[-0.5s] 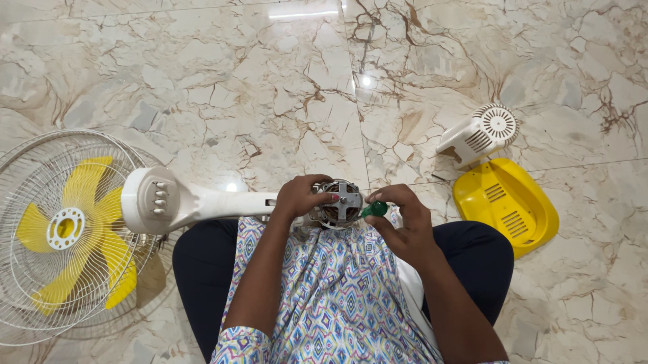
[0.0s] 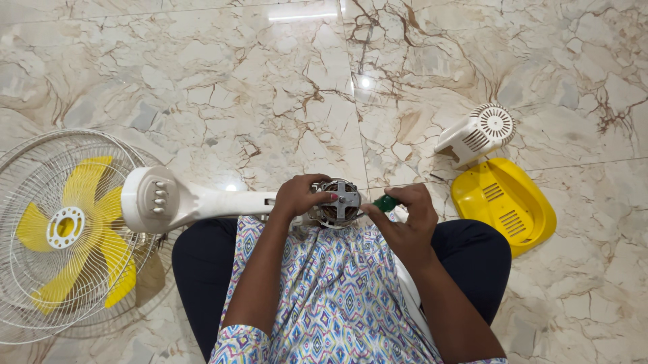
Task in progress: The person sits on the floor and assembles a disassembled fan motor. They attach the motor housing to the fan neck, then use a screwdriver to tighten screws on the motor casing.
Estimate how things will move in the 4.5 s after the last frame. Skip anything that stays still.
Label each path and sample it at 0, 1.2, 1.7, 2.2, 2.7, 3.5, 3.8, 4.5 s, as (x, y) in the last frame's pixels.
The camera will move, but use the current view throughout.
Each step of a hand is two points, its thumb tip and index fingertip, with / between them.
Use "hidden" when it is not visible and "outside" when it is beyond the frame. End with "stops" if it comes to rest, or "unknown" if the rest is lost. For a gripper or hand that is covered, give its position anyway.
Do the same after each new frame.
green-handled screwdriver: (382, 205) (384, 224) (383, 231) (387, 226) (389, 224) (375, 223) (371, 222) (376, 218)
right hand: (364, 205)/(390, 194) (367, 243)/(391, 219) (398, 250)/(374, 230) (372, 244)/(381, 218) (375, 238)/(387, 217) (372, 232)/(366, 215) (361, 234)/(367, 209) (378, 230)/(376, 209)

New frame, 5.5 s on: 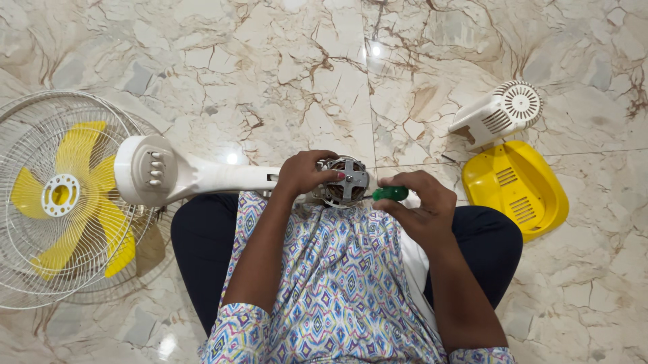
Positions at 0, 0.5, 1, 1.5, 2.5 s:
green-handled screwdriver: (386, 194) (377, 198) (379, 196) (397, 185) (395, 177)
white fan neck with exposed motor: (235, 178) (236, 177) (236, 178) (241, 182) (263, 187)
left hand: (341, 178)/(334, 159) (341, 177)/(334, 159) (343, 176)/(335, 156) (349, 180)/(348, 157) (369, 237)/(363, 185)
right hand: (375, 203)/(390, 183) (361, 205)/(371, 182) (362, 202)/(367, 188) (385, 195)/(386, 182) (381, 182)/(383, 180)

